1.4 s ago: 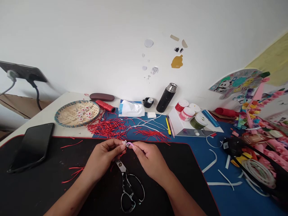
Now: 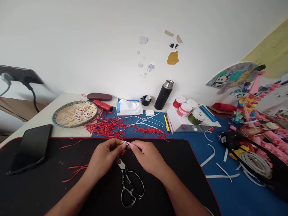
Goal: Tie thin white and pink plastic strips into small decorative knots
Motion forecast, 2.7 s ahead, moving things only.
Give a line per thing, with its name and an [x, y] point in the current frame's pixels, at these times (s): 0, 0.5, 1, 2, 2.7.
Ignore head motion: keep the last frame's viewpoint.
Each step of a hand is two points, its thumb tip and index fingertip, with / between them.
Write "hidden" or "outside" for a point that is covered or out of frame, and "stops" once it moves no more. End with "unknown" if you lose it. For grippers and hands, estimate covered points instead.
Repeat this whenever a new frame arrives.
white and pink plastic strip knot: [127, 145] [123, 139] [124, 142] [127, 144] [127, 144]
left hand: [128, 144]/[126, 148] [124, 140]/[122, 142] [126, 142]/[124, 144] [129, 146]/[126, 145] [128, 144]/[125, 152]
right hand: [131, 146]/[129, 154] [132, 142]/[129, 145] [133, 144]/[130, 142] [129, 143]/[128, 145] [127, 146]/[129, 151]

